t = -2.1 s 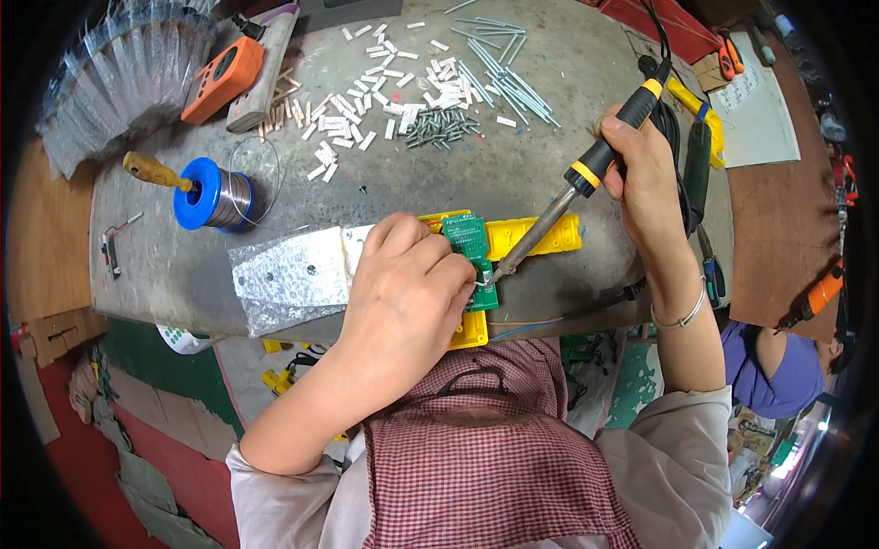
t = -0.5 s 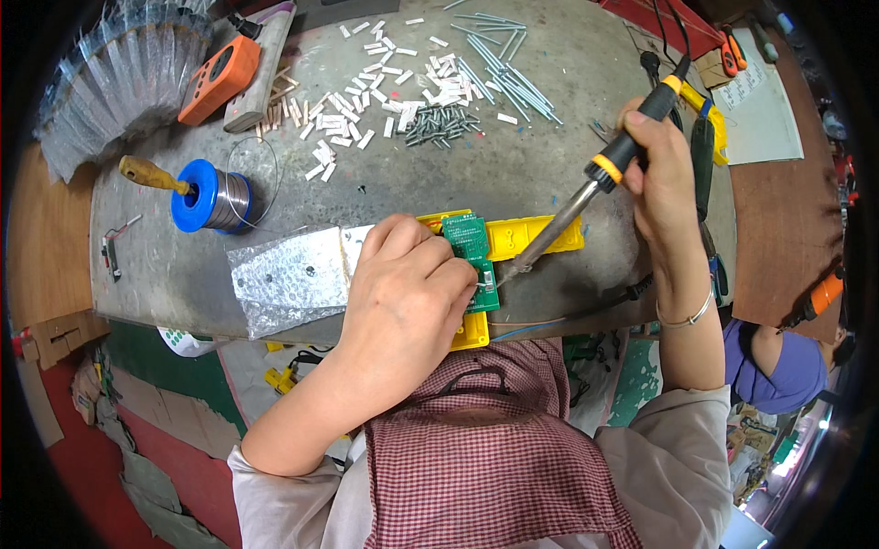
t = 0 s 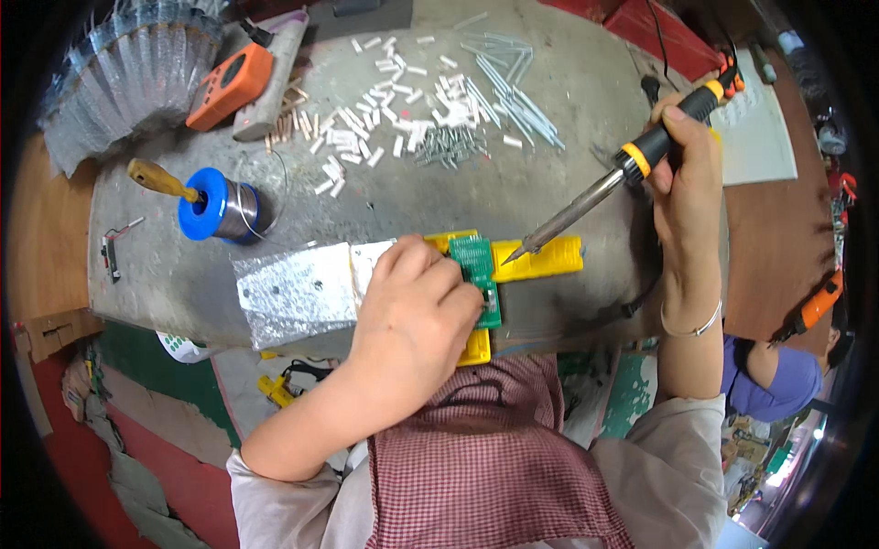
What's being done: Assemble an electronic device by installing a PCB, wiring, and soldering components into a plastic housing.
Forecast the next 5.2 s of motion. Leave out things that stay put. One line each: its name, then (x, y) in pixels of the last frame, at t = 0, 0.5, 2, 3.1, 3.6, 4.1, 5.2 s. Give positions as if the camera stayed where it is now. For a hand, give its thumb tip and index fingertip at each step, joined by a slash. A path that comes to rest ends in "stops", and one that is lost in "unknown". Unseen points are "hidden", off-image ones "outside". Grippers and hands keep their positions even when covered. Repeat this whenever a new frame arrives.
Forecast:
black and yellow soldering iron: (635, 161) outside outside stops
black power cord: (667, 163) (667, 163) (676, 240) (665, 209) (662, 237) (671, 183) (660, 152)
blue and yellow snips: (603, 155) (603, 155) (603, 155) (656, 245) (635, 294) hidden (617, 151)
left hand: (469, 318)/(473, 303) (470, 378)/(476, 320) (531, 363)/(547, 357) (612, 290)/(615, 279) (620, 305)/(619, 295) (626, 267)/(624, 259) (361, 257)/(348, 234)
right hand: (667, 107)/(653, 116) outside (605, 358)/(626, 350) (648, 261)/(639, 254) (647, 295)/(629, 332) (678, 211)/(655, 246) (521, 51)/(511, 38)

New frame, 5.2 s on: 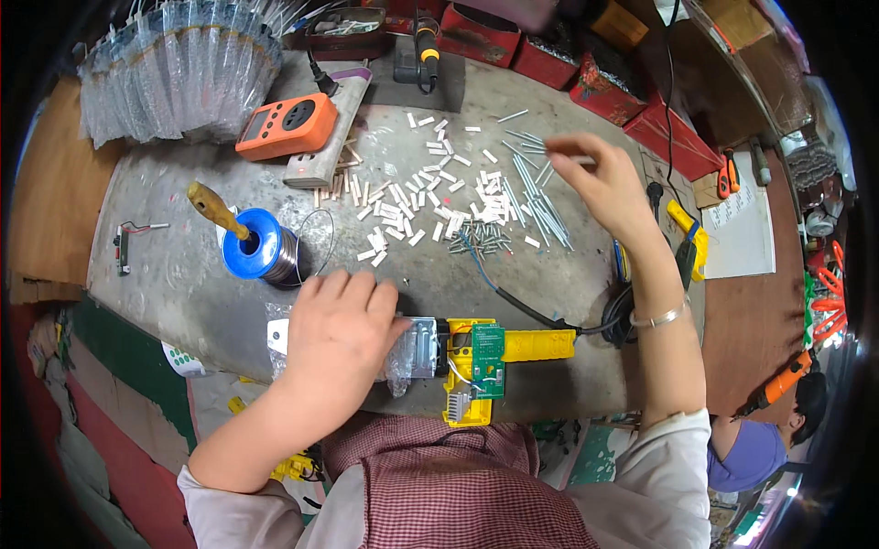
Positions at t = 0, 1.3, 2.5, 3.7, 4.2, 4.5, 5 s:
black and yellow soldering iron: (429, 55) (574, 178) (566, 181) (559, 180) (557, 182) (556, 181) (581, 177)
left hand: (392, 321)/(386, 301) (444, 216)/(455, 210) unknown
right hand: (558, 160)/(551, 142) (596, 151)/(593, 171) (589, 153)/(584, 172) (581, 151)/(576, 163) (579, 154)/(573, 165) (579, 152)/(578, 168) (602, 152)/(600, 170)

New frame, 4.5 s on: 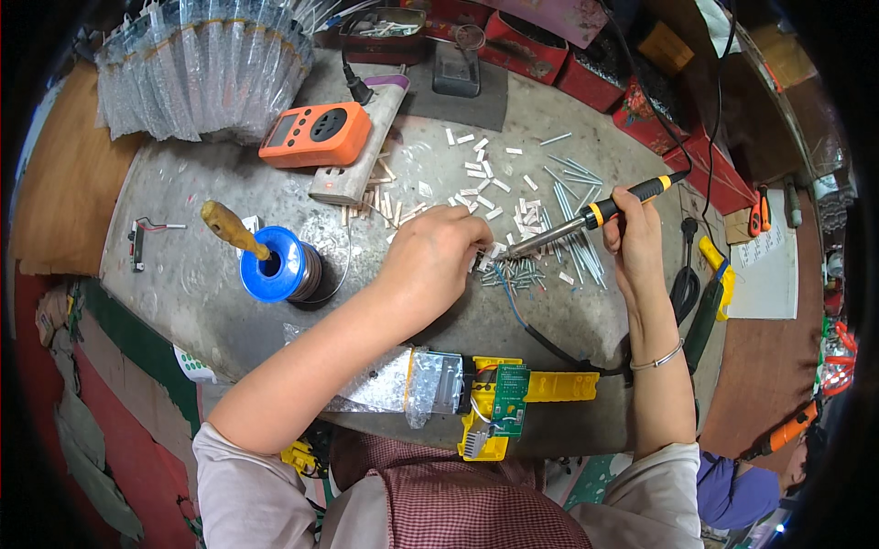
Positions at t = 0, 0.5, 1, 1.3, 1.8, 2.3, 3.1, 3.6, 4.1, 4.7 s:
black and yellow soldering iron: (595, 214) (620, 211) (688, 242) (688, 249) (709, 277) (649, 331) (620, 351) (608, 350) (608, 353) (610, 358)
black power cord: (684, 295) (684, 295) (684, 295) (650, 361) (659, 364) (639, 371) (616, 374) stops
left hand: (472, 248)/(483, 242) (416, 297)/(421, 286) (515, 297)/(488, 286) (520, 287)/(516, 291) (547, 272)/(551, 264) (496, 372)/(496, 363) (481, 389)/(488, 381) (485, 384)/(487, 376) stops
right hand: (620, 183)/(617, 199) (643, 186)/(639, 204) (721, 218)/(713, 227) (720, 226)/(711, 237) (741, 253)/(727, 256) (685, 299)/(675, 299) (653, 318)/(645, 321) (641, 317)/(633, 321) (637, 321)/(635, 323) (642, 327)/(640, 327)

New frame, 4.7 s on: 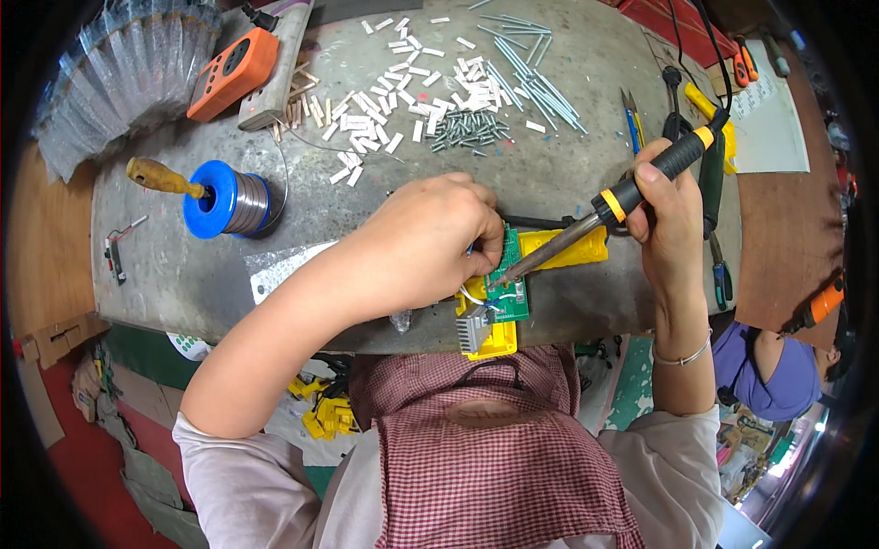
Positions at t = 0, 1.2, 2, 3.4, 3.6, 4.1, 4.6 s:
black and yellow soldering iron: (613, 206) (647, 204) (632, 191) (618, 191) (617, 191) (613, 188) (665, 172)
black power cord: (622, 228) (638, 188) (642, 216) (633, 218) (630, 218) (626, 215) (645, 195)
left hand: (477, 266)/(479, 256) (467, 260)/(485, 229) (490, 268)/(503, 262) (499, 275)/(507, 267) stops
right hand: (639, 160)/(637, 166) (676, 160)/(670, 168) (654, 146)/(646, 150) (637, 145)/(632, 155) (635, 146)/(629, 156) (630, 141)/(624, 154) (686, 132)/(673, 133)

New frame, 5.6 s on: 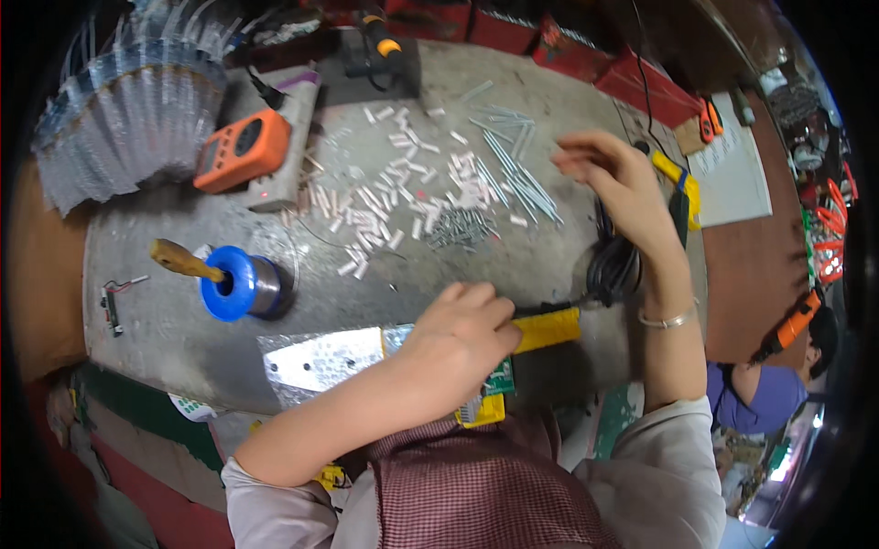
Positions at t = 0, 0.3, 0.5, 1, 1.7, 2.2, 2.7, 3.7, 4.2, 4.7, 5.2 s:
green circuit board with heat sink: (500, 371) (500, 371) (496, 352) (490, 351) (483, 373) (480, 374) (474, 371) (463, 372) (463, 383) (472, 383) (473, 376)
yellow housing with bubble-wrapped metal plate: (522, 335) (522, 335) (522, 335) (522, 335) (476, 350) (473, 349) (468, 348) (464, 353) (459, 361) stops
black power cord: (613, 268) (635, 243) (641, 241) (641, 290) (637, 300) (637, 300) (637, 300) (637, 300) (637, 300) (637, 300) (637, 290)
left hand: (495, 359)/(507, 348) (441, 362)/(457, 346) (469, 429)/(473, 394) (460, 418)/(471, 389) (442, 440)/(463, 405) (444, 443)/(464, 410) (445, 439)/(462, 401) (424, 444)/(454, 415) (433, 455)/(450, 425) (443, 447)/(454, 418) (448, 427)/(447, 394)
right hand: (589, 171)/(562, 144) (600, 312)/(591, 291) (593, 290)/(594, 278) (620, 366)/(605, 343) (497, 411)/(504, 337) (492, 412)/(500, 338) (486, 408)/(492, 330) (479, 399)/(483, 329) (483, 416)/(479, 345) (493, 419)/(480, 350) (499, 392)/(498, 359)

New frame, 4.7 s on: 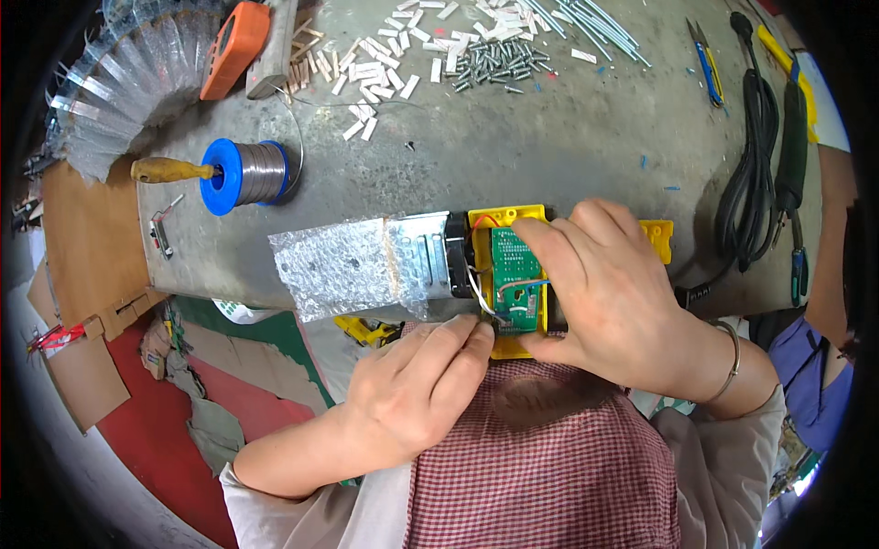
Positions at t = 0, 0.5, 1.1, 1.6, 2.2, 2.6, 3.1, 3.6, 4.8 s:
yellow housing with bubble-wrapped metal plate: (488, 248) (488, 245) (524, 235) (509, 239) (550, 238) (496, 251) stops
dark green electric screwdriver: (793, 147) (793, 147) (793, 147) (793, 147) (793, 147) (793, 147) (813, 155) hidden hidden
small metal screw: hidden hidden hidden hidden hidden hidden hidden (493, 303) (463, 307)
left hand: (466, 364)/(478, 327) (461, 341)/(454, 295) (492, 238)/(515, 188) (482, 235)/(502, 181) (534, 223)/(541, 175) (408, 134)/(396, 122) (395, 148)/(387, 136) (463, 298)/(473, 266) (487, 340)/(462, 264)
right hand: (544, 333)/(523, 234) (552, 297)/(548, 249) (549, 302)/(541, 257) (547, 300)/(553, 256) (556, 296)/(553, 246) (793, 189)/(805, 182) (806, 157)/(807, 143) unknown

